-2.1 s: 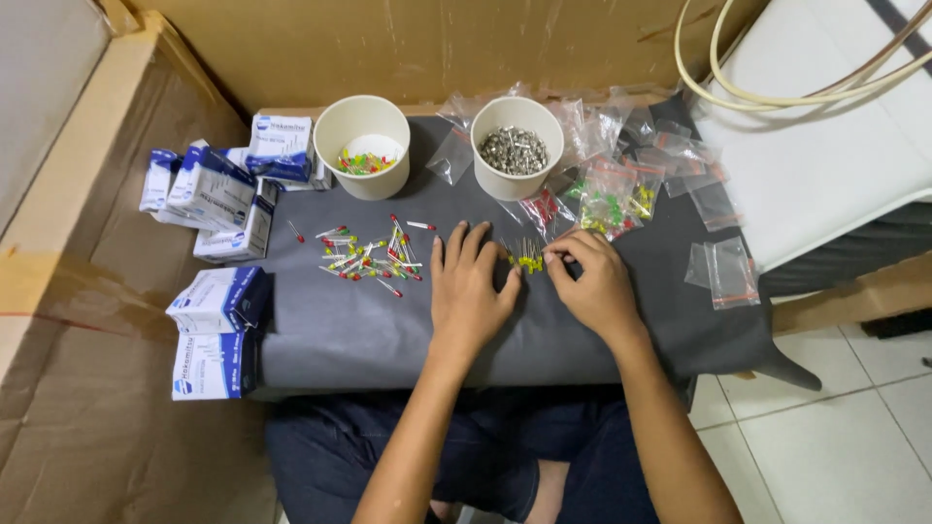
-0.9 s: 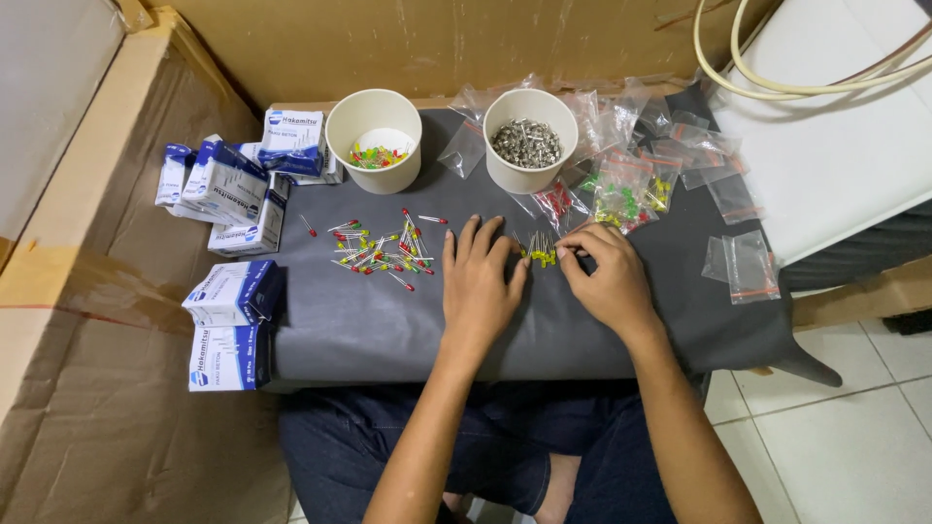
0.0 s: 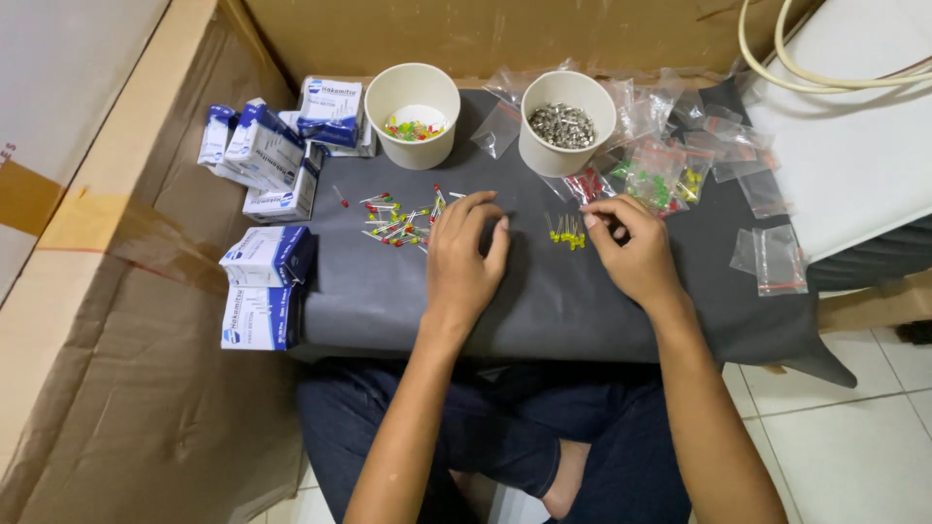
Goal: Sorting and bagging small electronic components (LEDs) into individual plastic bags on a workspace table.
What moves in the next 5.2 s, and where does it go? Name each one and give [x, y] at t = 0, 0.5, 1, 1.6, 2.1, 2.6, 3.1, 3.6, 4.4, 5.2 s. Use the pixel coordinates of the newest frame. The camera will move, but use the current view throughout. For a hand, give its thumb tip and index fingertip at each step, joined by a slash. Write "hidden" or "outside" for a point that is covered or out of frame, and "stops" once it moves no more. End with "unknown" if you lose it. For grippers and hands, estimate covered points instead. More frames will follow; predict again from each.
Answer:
yellow LED: hidden hidden hidden hidden [401, 220] [402, 215] [410, 214] [475, 195] [586, 224] hidden
yellow LED: hidden hidden hidden hidden hidden [374, 224] [377, 222] [391, 209] [559, 238] hidden
left hand: [502, 223]/[500, 217] [435, 229]/[432, 221] [388, 227]/[389, 214] [382, 219]/[386, 209] [401, 232]/[393, 221] [390, 224]/[385, 219] [388, 226]/[382, 221] [398, 215]/[388, 210] [566, 250]/[555, 234] [735, 278]/[739, 256]
right hand: [591, 219]/[584, 212] [487, 233]/[478, 227] [425, 229]/[418, 219] [411, 223]/[404, 218] [419, 218]/[417, 215] [420, 214]/[417, 213] [424, 216]/[417, 210] [477, 197]/[471, 188] [594, 234]/[593, 219] [802, 267]/[800, 241]

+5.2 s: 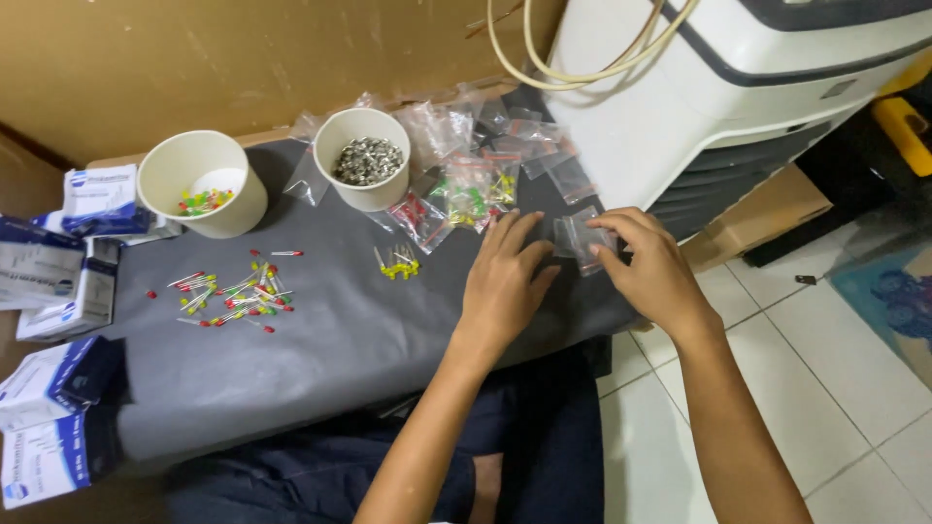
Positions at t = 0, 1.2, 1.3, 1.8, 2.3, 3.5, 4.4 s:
clear zip bag with red seal: [591, 240] [567, 220] [553, 225] [435, 227] [413, 238] [388, 245] [410, 243]
left hand: [552, 270]/[548, 251] [568, 244]/[576, 222] [550, 237]/[557, 218] [427, 228]/[428, 224] [398, 239]/[404, 230] [357, 222]/[362, 213] [385, 233]/[381, 234]
right hand: [598, 248]/[590, 225] [597, 223]/[591, 221] [579, 218]/[574, 220] [449, 229]/[453, 202] [416, 232]/[410, 217] [408, 268]/[407, 252] [420, 227]/[421, 227]

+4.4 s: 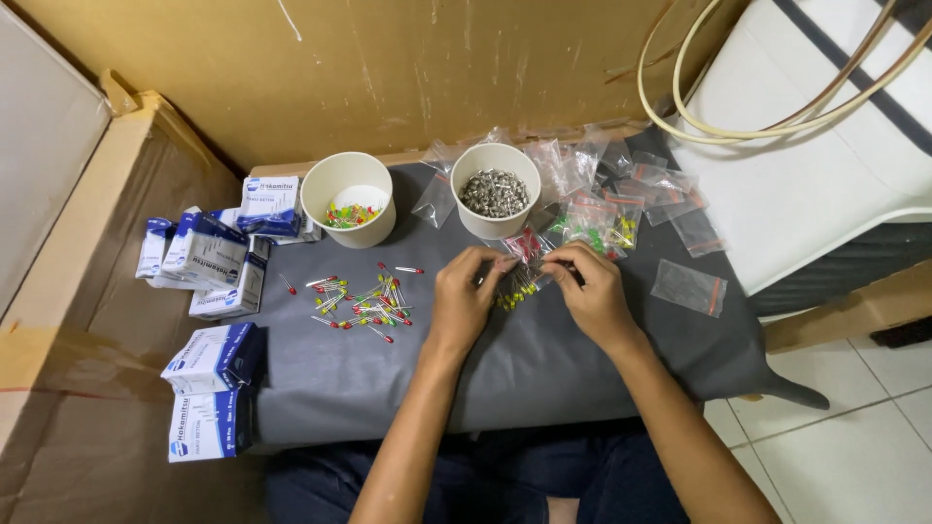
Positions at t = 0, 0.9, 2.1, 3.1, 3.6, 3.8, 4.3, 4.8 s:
left hand: [510, 263]/[506, 263] [522, 278]/[529, 264] [513, 270]/[519, 262] [513, 266]/[520, 255] [520, 272]/[522, 267] [518, 272]/[522, 266] [528, 280]/[525, 257] [514, 267]/[517, 244]
right hand: [542, 261]/[542, 260] [541, 264]/[529, 253] [539, 264]/[531, 250] [545, 258]/[543, 259] [535, 268]/[536, 267] [533, 270]/[533, 266] [535, 272]/[529, 270] [528, 271]/[520, 269]

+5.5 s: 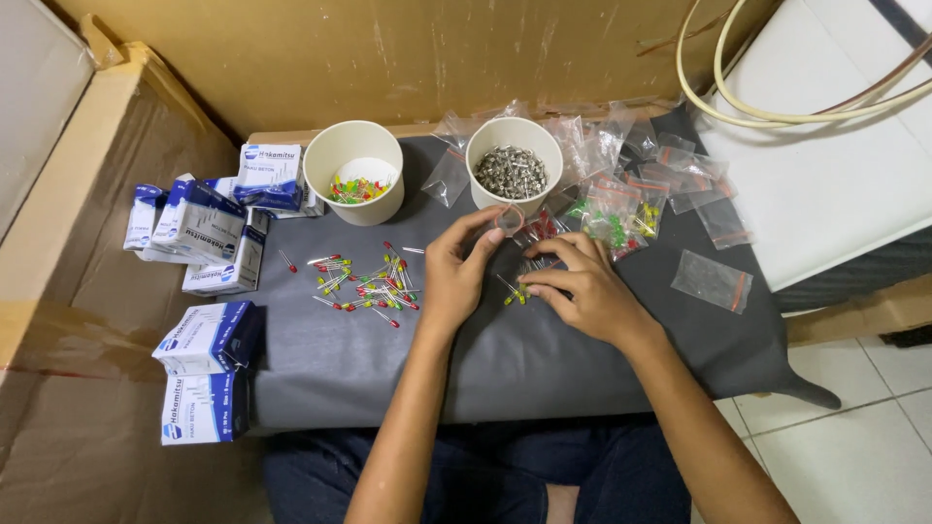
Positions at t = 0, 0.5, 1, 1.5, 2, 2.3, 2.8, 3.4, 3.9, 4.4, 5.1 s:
clear zip bag with red seal: [508, 229] [508, 231] [535, 245] [538, 244] [490, 226] [489, 224] [494, 227] [504, 233] [540, 254] [531, 247] [514, 234]
small bunch of yellow LEDs: [527, 284] [534, 276] [570, 249] [559, 248] hidden hidden hidden hidden hidden hidden hidden
yellow LED: [508, 297] [508, 297] [508, 297] [508, 297] [508, 297] [513, 293] [521, 283] [536, 261] [567, 252] [553, 245] hidden
left hand: [504, 229]/[506, 210] [505, 232]/[504, 210] [530, 255]/[535, 234] [532, 257]/[538, 239] [483, 225]/[489, 207] [482, 223]/[484, 205] [491, 226]/[493, 208] [501, 232]/[505, 213] [533, 259]/[542, 242] [523, 247]/[532, 230] [506, 234]/[513, 219]
right hand: [530, 289]/[524, 281] [534, 280]/[534, 277] [584, 235]/[581, 238] [576, 241]/[574, 234] [519, 309]/[512, 275] [522, 304]/[514, 293] [528, 289]/[523, 284] [547, 261]/[540, 258] [577, 246]/[565, 243] [562, 252]/[560, 239] [535, 285]/[530, 273]

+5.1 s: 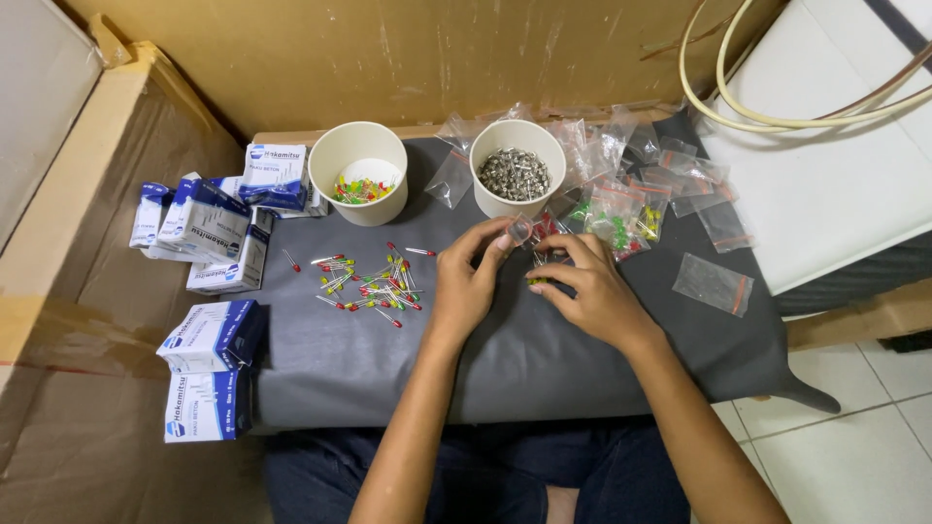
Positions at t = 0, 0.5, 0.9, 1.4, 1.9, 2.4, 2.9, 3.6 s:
clear zip bag with red seal: [517, 236] [518, 235] [518, 237] [518, 235] [518, 236] [520, 237] [527, 243] [548, 259]
yellow LED: [534, 281] [538, 272] [541, 267] [547, 265] [550, 260] [556, 254] [562, 250] [577, 251]
left hand: [509, 236]/[516, 220] [509, 235]/[516, 220] [508, 235]/[515, 220] [509, 236]/[515, 219] [510, 237]/[517, 220] [511, 237]/[518, 221] [521, 243]/[528, 228] [535, 265]/[547, 249]
right hand: [537, 286]/[532, 274] [544, 270]/[537, 266] [551, 262]/[544, 263] [555, 257]/[547, 256] [558, 254]/[552, 249] [568, 248]/[562, 245] [573, 246]/[566, 242] [584, 248]/[585, 248]

